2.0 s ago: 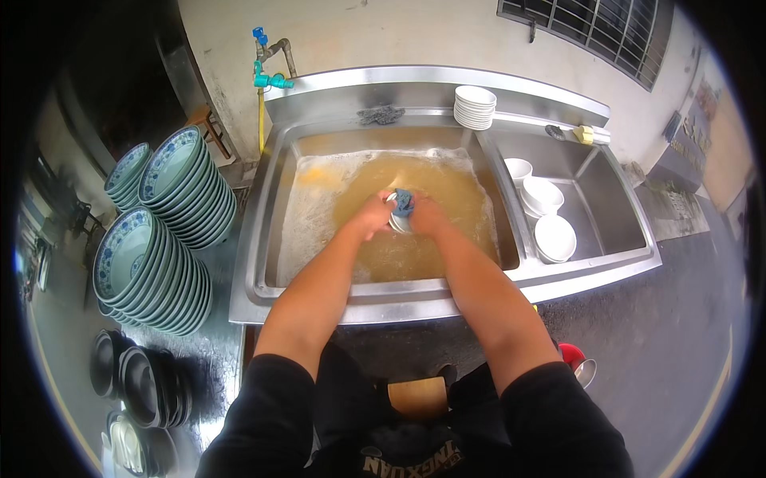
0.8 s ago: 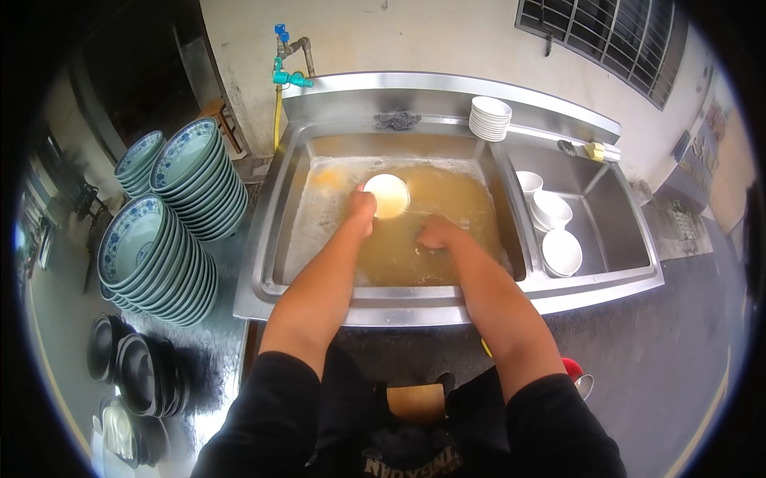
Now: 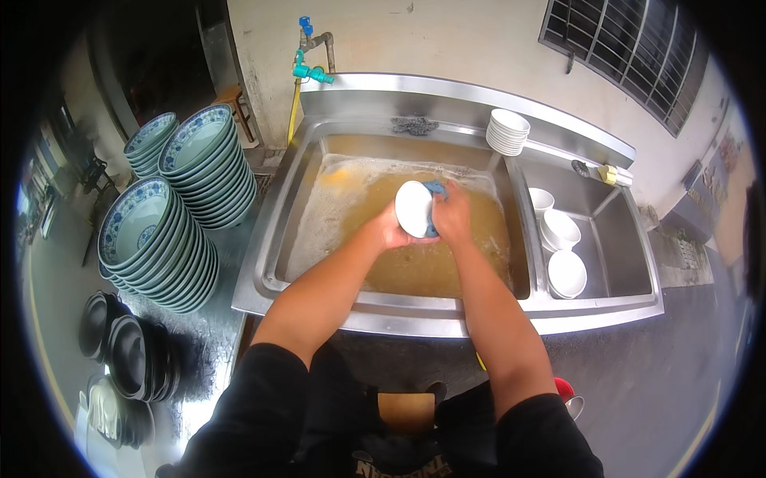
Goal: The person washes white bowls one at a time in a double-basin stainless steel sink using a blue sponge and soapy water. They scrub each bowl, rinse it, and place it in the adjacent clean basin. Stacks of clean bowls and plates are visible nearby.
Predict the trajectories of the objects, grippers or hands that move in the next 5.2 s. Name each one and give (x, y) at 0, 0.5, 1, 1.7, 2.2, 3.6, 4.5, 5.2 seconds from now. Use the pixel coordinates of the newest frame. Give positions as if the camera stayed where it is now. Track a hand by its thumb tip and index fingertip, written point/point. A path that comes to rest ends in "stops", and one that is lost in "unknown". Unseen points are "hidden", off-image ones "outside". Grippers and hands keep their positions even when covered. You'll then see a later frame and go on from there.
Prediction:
blue dishcloth: (434, 195) (413, 244) (446, 249) (419, 239) (423, 241) (424, 243) (442, 242) (451, 236)
small shallow white dish: (414, 209) (411, 212) (418, 217) (405, 216) (419, 212) (413, 215) (419, 191) (432, 185)
small shallow white dish: hidden (404, 209) (386, 203) (399, 202) (408, 201) (404, 189) (421, 217) (416, 196)
left hand: (417, 188)/(435, 201) (400, 198)/(405, 207) (388, 207)/(393, 205) (402, 229)/(403, 230) (399, 223)/(402, 211) (407, 193)/(396, 195) (417, 213)/(416, 216) (415, 197)/(411, 197)
right hand: (435, 194)/(440, 181) (409, 203)/(411, 199) (432, 205)/(437, 220) (420, 250)/(417, 231) (416, 240)/(416, 226) (419, 199)/(420, 199) (438, 196)/(440, 194) (446, 194)/(448, 200)

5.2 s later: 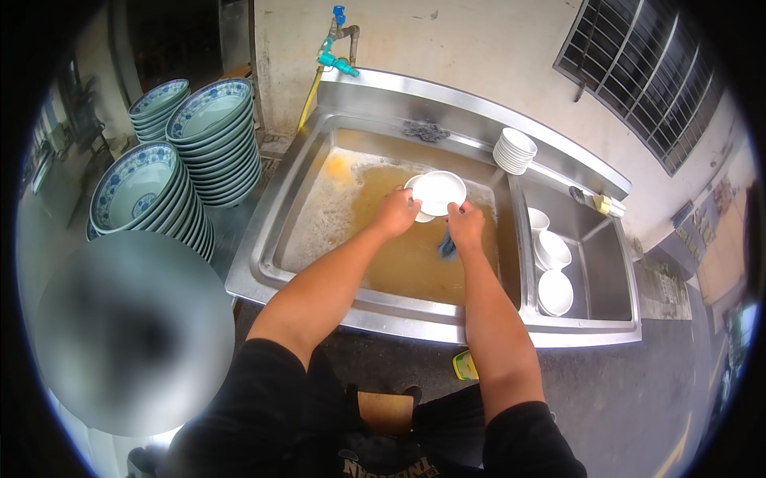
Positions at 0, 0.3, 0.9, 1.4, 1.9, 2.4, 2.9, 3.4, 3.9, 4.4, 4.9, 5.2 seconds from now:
blue dishcloth: (448, 244) (442, 248) (452, 264) (450, 238) (493, 198) (495, 194) (454, 216) (414, 237) (407, 205) (435, 209) (426, 218) (393, 246)
small shallow white dish: (439, 192) (428, 200) (421, 225) (445, 184) (512, 147) (519, 139) stops
small shallow white dish: (419, 201) (406, 201) hidden hidden (417, 226) (420, 221) (421, 239) (412, 202) (393, 197) (420, 218) (413, 213) (391, 225)
left hand: (418, 201)/(414, 201) (407, 203)/(403, 202) (383, 235)/(382, 229) (397, 237)/(396, 237) (407, 219)/(415, 208) (408, 213)/(414, 202) (403, 226)/(409, 227) (398, 200)/(405, 186) (390, 176)/(407, 186) (425, 187)/(440, 197) (405, 192)/(415, 203) (396, 197)/(408, 215)
right hand: (449, 203)/(449, 209) (435, 209)/(439, 218) (437, 230)/(439, 241) (458, 193)/(459, 204) (515, 157)/(506, 165) (495, 158)/(492, 162) (446, 254)/(451, 238) (417, 245)/(419, 232) (410, 206)/(417, 194) (439, 186)/(444, 189) (439, 193)/(429, 196) (404, 248)/(406, 239)

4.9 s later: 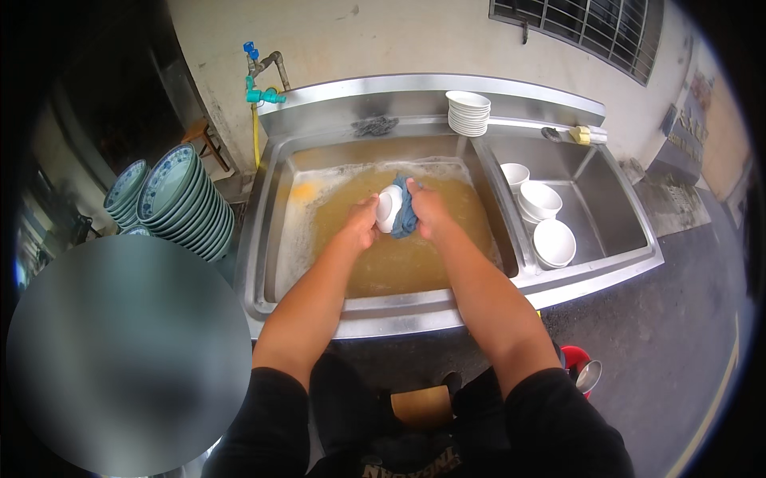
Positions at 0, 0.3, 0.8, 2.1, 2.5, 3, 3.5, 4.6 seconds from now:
blue dishcloth: (405, 208) (383, 244) (409, 252) (457, 171) (471, 142) (406, 221) hidden (403, 225)
small shallow white dish: (389, 208) (372, 226) (386, 228) (454, 121) (460, 95) stops
left hand: (376, 190)/(391, 196) (371, 197)/(389, 210) (379, 214)/(383, 219) (380, 236)/(386, 214) (371, 241)/(372, 228) (365, 238)/(363, 233) (375, 238)/(375, 230) (387, 216)/(387, 198)
right hand: (409, 180)/(401, 186) (393, 243)/(394, 234) (401, 240)/(401, 238) (462, 131)/(457, 140) (469, 107)/(464, 117) (405, 230)/(412, 211) (412, 242)/(407, 223) (400, 213)/(406, 197)

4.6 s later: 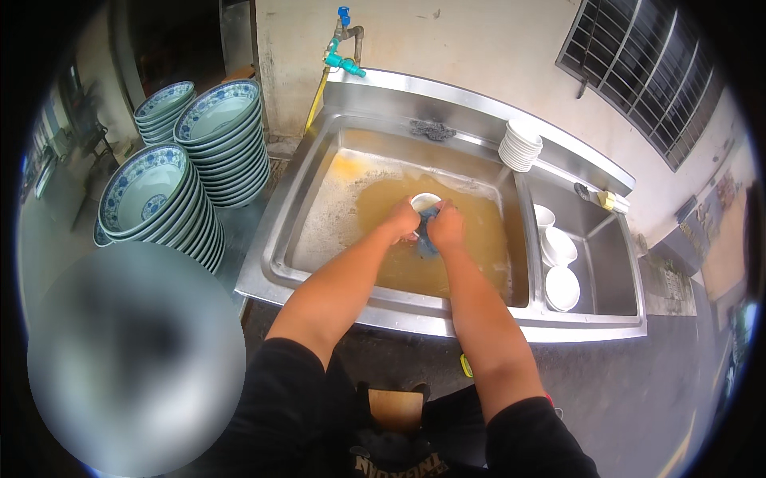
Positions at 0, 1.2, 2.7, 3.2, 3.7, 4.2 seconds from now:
blue dishcloth: (426, 231) (415, 186) (421, 243) (420, 221) (415, 208) (418, 259)
white bowl: (425, 208) hidden (412, 187) (422, 201) (424, 197) (408, 173)
left hand: (414, 218)/(418, 201) (431, 196)/(438, 199) (399, 193)/(396, 178) (419, 195)/(418, 193) (408, 191)/(415, 179) (391, 170)/(392, 160)
right hand: (427, 219)/(436, 206) (424, 189)/(427, 175) (419, 247)/(419, 234) (421, 202)/(421, 199) (415, 214)/(417, 210) (408, 238)/(409, 237)

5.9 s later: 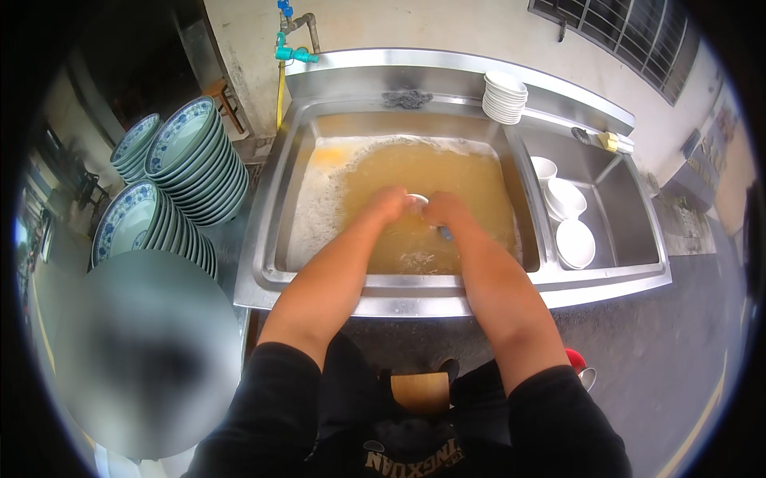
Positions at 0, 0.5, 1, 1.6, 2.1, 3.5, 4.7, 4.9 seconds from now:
blue dishcloth: (445, 232) (431, 195) (423, 188) (449, 156) (436, 194) (445, 203) (438, 195) (438, 204)
white bowl: (415, 203) (420, 155) (421, 194) (420, 150) (402, 159) (407, 179) (423, 146) (419, 150)
left hand: (411, 197)/(405, 198) (425, 169)/(424, 171) (408, 193)/(407, 190) (430, 188)/(425, 191) (386, 154)/(381, 149) (394, 171)/(396, 167) (434, 187)/(432, 179) (436, 192)/(437, 186)
right hand: (424, 206)/(433, 204) (434, 151)/(434, 151) (429, 201)/(433, 191) (440, 146)/(448, 147) (413, 181)/(431, 181) (428, 167)/(430, 164) (444, 146)/(443, 143) (439, 146)/(436, 148)

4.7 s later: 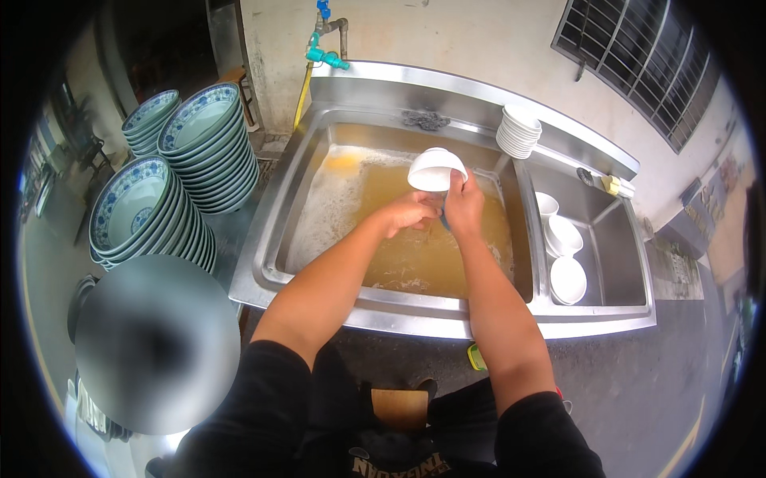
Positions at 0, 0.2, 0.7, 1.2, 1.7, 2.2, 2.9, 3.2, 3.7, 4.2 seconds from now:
blue dishcloth: (444, 219) (444, 228) (428, 226) (428, 226) (428, 226) (428, 226) (421, 222) (413, 232) (406, 184) (466, 176)
white bowl: (437, 170) (433, 173) (498, 161) (608, 234) (544, 201) stops
white bowl: hidden hidden hidden hidden hidden hidden (414, 226) (419, 195) (391, 166) (446, 206)
left hand: (440, 210)/(439, 202) (441, 216)/(442, 210) (401, 233)/(399, 227) (376, 230)/(375, 228) (363, 239)/(363, 231) (385, 237)/(384, 238) (422, 206)/(420, 218) (407, 188)/(406, 175) (392, 177)/(400, 176) (442, 215)/(447, 222)
right hand: (456, 172)/(454, 169) (451, 172)/(447, 173) (513, 167)/(512, 174) (613, 242)/(610, 244) (556, 202)/(554, 202) (484, 190)/(487, 184) (416, 219)/(415, 212) (422, 241)/(420, 229) (408, 193)/(417, 174) (467, 170)/(449, 177)

